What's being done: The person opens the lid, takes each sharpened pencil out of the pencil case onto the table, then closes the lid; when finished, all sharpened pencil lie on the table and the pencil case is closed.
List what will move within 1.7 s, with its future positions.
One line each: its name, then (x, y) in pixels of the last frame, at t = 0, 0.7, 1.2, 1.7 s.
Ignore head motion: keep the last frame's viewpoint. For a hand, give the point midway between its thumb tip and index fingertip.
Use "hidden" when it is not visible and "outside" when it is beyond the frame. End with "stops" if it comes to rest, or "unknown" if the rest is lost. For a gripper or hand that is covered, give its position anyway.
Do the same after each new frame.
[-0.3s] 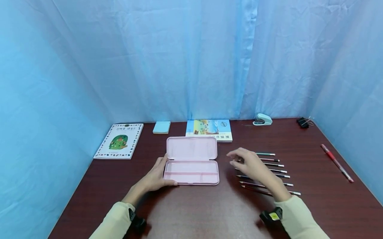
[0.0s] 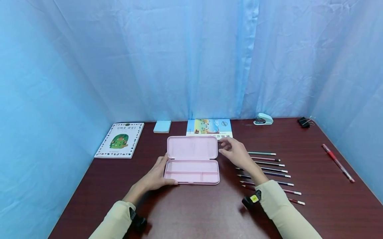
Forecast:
right hand: (222, 145) (217, 141) (216, 162) (215, 167)

